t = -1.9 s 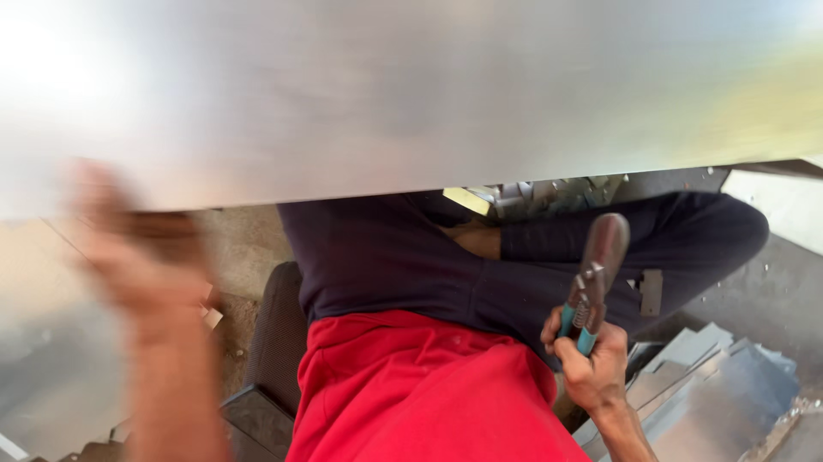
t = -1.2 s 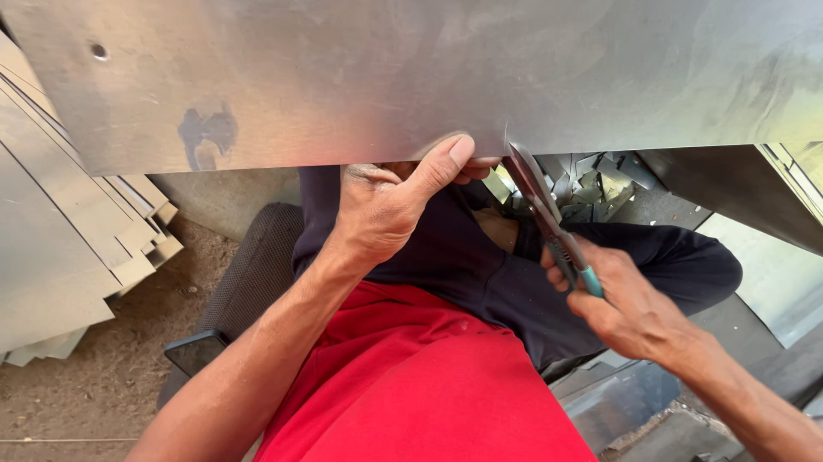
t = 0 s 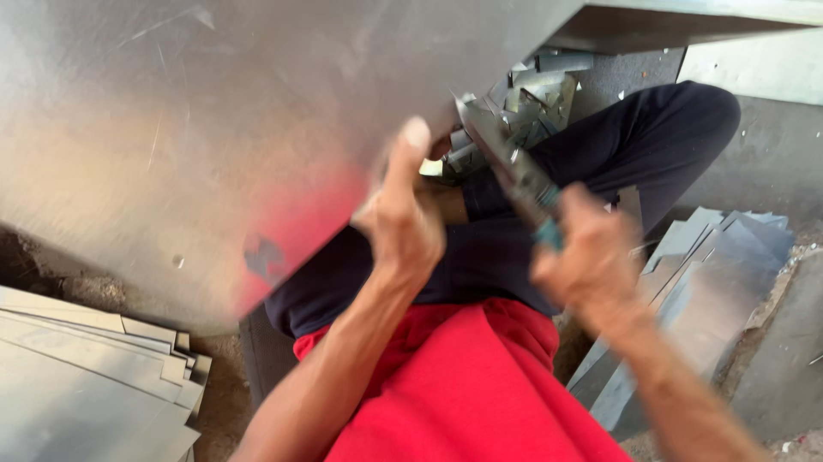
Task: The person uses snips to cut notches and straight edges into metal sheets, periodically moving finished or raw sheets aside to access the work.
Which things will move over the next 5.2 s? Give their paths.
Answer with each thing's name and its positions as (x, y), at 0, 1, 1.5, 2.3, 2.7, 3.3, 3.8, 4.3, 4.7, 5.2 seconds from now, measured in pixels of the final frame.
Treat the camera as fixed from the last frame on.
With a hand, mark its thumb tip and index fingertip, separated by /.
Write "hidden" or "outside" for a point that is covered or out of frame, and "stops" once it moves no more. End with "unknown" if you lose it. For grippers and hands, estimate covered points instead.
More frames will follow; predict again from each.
tin snips with teal handles: (517, 177) (516, 297) (516, 297) (516, 297) (516, 297) (519, 301) (534, 326) (583, 247) (580, 238) (521, 285)
large metal sheet with a dark smudge: (244, 115) (231, 115) (318, 91) (352, 24) outside (341, 4) (421, 31) (487, 51) (482, 54) (386, 65)
small notched metal template: (629, 208) (629, 208) (603, 202) (614, 126) (620, 83) (524, 219) stops
left hand: (421, 129)/(432, 117) (280, 265)/(242, 244) (320, 243)/(304, 247) (474, 180)/(472, 209) (482, 172)/(479, 210) (440, 182)/(440, 183) (538, 145)/(535, 149) (596, 162)/(589, 161) (595, 154)/(594, 153) (299, 130)/(296, 137)
right hand: (547, 231)/(551, 226) (598, 209)/(619, 183) (586, 206)/(607, 189) (602, 165)/(582, 151) (649, 84)/(656, 56) (550, 305)/(546, 272) (539, 342)/(534, 317) (577, 320)/(544, 289) (566, 305)/(546, 302) (544, 334)/(519, 306)

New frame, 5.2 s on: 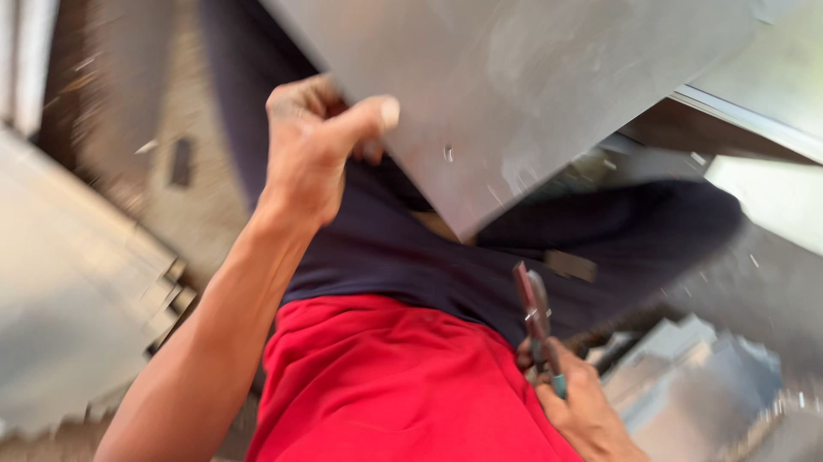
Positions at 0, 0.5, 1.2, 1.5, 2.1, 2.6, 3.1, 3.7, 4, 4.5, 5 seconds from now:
tin snips with teal handles: (538, 327) (449, 252) (467, 255) (489, 252) (556, 309) (449, 238) (391, 190) (544, 271) (575, 281) (601, 272) (593, 264)
large metal sheet with a dark smudge: (514, 83) (430, 64) (469, 84) (493, 81) (498, 53) (359, 50) (277, 69) (431, 51) (518, 86) (528, 92) (492, 52)
left hand: (410, 115)/(401, 120) (373, 200)/(381, 200) (415, 228)/(412, 233) (449, 249)/(443, 248) (426, 172)/(419, 163) (300, 170)/(311, 154) (234, 170)/(247, 129) (489, 184)/(489, 177) (604, 218)/(604, 212) (610, 222)/(607, 213) (532, 195)/(532, 187)
right hand: (544, 381)/(527, 346) (490, 340)/(456, 281) (494, 320)/(490, 307) (518, 321)/(515, 313) (565, 354)/(558, 345) (520, 310)/(485, 261) (486, 240)/(472, 218) (516, 352)/(499, 307) (490, 349)/(490, 290) (514, 317)/(504, 299) (562, 313)/(561, 301)

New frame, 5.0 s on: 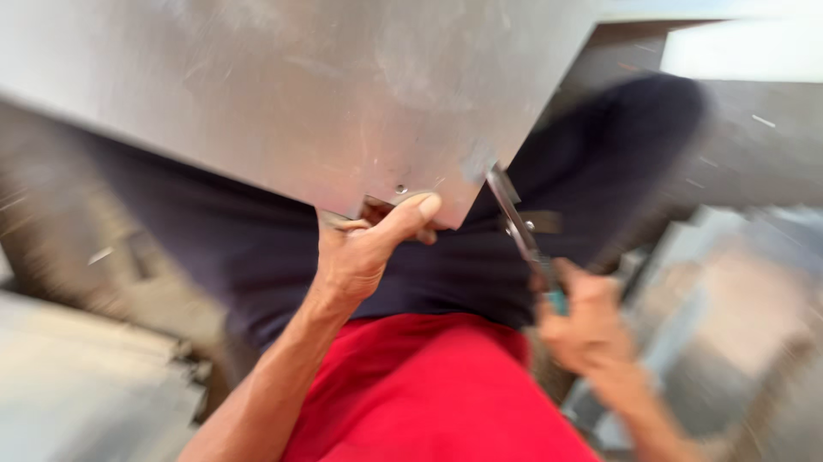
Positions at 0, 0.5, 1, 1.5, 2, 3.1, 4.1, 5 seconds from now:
tin snips with teal handles: (525, 240) (478, 228) (473, 231) (449, 297) (423, 313) stops
large metal sheet with a dark smudge: (321, 83) (265, 117) (239, 107) (111, 89) (317, 35) outside hidden hidden
left hand: (433, 200)/(431, 190) (359, 212)/(365, 190) (369, 195)/(359, 182) (319, 203)/(293, 163) (437, 367)/(446, 357) (319, 113)/(330, 144) unknown
right hand: (533, 289)/(530, 276) (519, 283)/(504, 270) (515, 295)/(506, 283) (494, 334)/(505, 305) (396, 347)/(383, 319) (624, 254)/(617, 254) outside (626, 121)/(610, 126)

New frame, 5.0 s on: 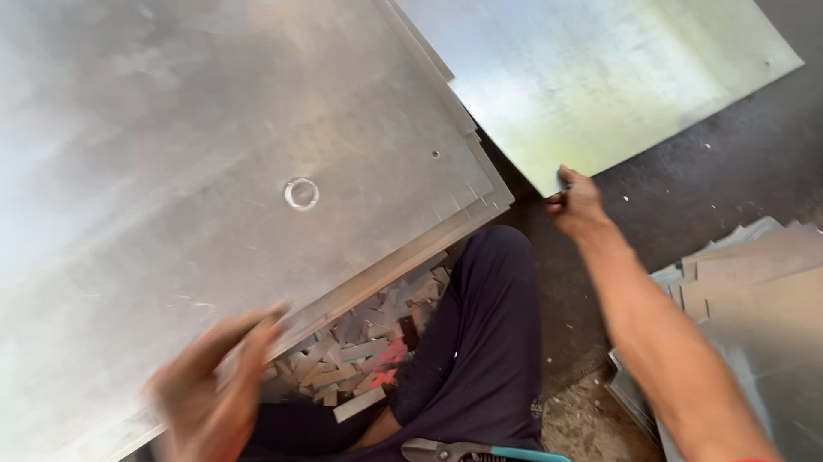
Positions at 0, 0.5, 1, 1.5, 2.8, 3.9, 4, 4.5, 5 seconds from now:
large metal sheet with scratch marks: (604, 77) (525, 43) (547, 191) (403, 152) (322, 335) (366, 296) (364, 305) (371, 300) (355, 296)
small notched metal template: (409, 331) (409, 331) (409, 331) (409, 331) (481, 311) (536, 293) (615, 257) (586, 267) (581, 270)
left hand: (259, 327)/(256, 307) outside/(385, 36) (439, 113)/(408, 41) (291, 251)/(192, 180) (441, 313)/(460, 242) (468, 334)/(494, 257) (461, 330)/(492, 262) (464, 329)/(497, 260) (524, 333)/(517, 298)
right hand: (562, 168)/(555, 178) (739, 220)/(738, 230) (628, 331)/(619, 332) (584, 322)/(578, 326) (491, 301)/(465, 291) (540, 306)/(544, 301) (600, 252)/(600, 247) (564, 271)/(571, 261) (595, 305)/(595, 268)

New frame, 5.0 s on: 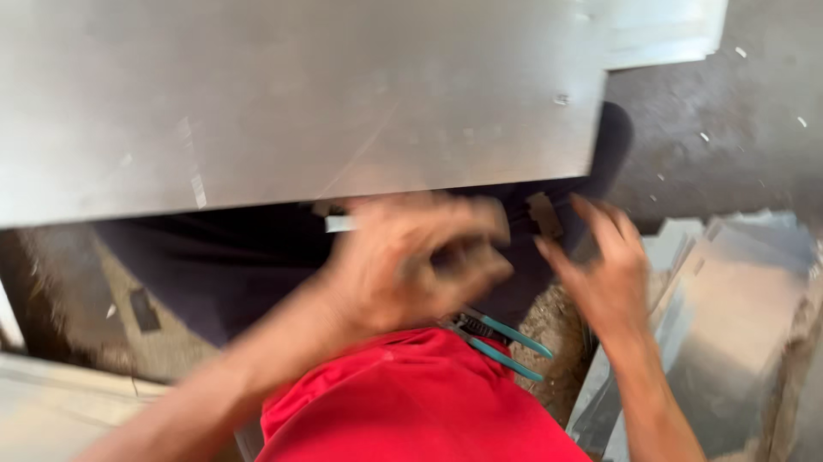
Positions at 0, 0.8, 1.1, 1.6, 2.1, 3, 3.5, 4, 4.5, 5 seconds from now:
tin snips with teal handles: (489, 338) (450, 293) (394, 281) (434, 267) (445, 290) (452, 258) (450, 228) (545, 266) (564, 245) (464, 212)
large metal sheet with scratch marks: (296, 100) (221, 218) (237, 218) (212, 246) (270, 183) (275, 172) (267, 158) (255, 131) (242, 102) (273, 104)
left hand: (476, 246)/(492, 204) (267, 326)/(269, 294) (283, 317)/(307, 316) (238, 311)/(262, 302) (389, 220)/(402, 207) (400, 228)/(409, 222) (401, 236)/(406, 229) (479, 163)/(466, 129) (388, 206)/(401, 206) (457, 154)/(461, 149)
right hand: (545, 256)/(567, 221) (517, 347)/(478, 307) (460, 326)/(431, 291) (507, 310)/(488, 297) (440, 384)/(417, 327) (436, 334)/(422, 311) (431, 295)/(427, 280) (526, 336)/(515, 324) (532, 319)/(514, 297) (426, 293)/(414, 279)

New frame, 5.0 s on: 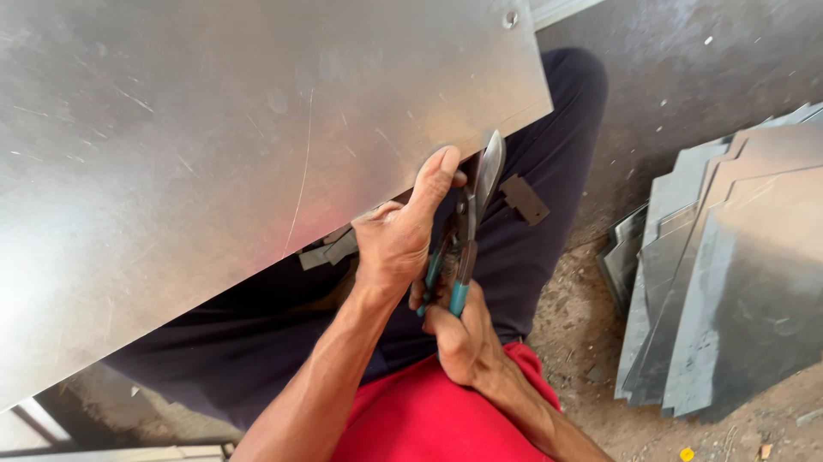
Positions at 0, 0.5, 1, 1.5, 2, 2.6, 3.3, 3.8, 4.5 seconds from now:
tin snips with teal handles: (465, 228) (474, 242) (472, 280) (434, 268) (427, 265) (482, 261) (498, 236) (512, 236) (489, 220)
large metal sheet with scratch marks: (238, 141) (253, 151) (220, 234) (217, 248) (224, 237) (200, 195) (226, 171) (240, 177) (213, 171)
left hand: (449, 167)/(451, 157) (459, 173)/(461, 170) (298, 331)/(288, 307) (291, 335)/(282, 309) (294, 347)/(294, 318) (356, 218)/(376, 205) (379, 195)/(399, 179) (374, 203)/(390, 190) (387, 183)/(400, 170)
right hand: (436, 316)/(420, 301) (445, 331)/(429, 317) (528, 338)/(485, 299) (480, 303)/(463, 283) (478, 293)/(477, 286) (491, 352)/(467, 328) (489, 322)/(474, 303) (536, 301)/(531, 294) (496, 265)/(482, 272)

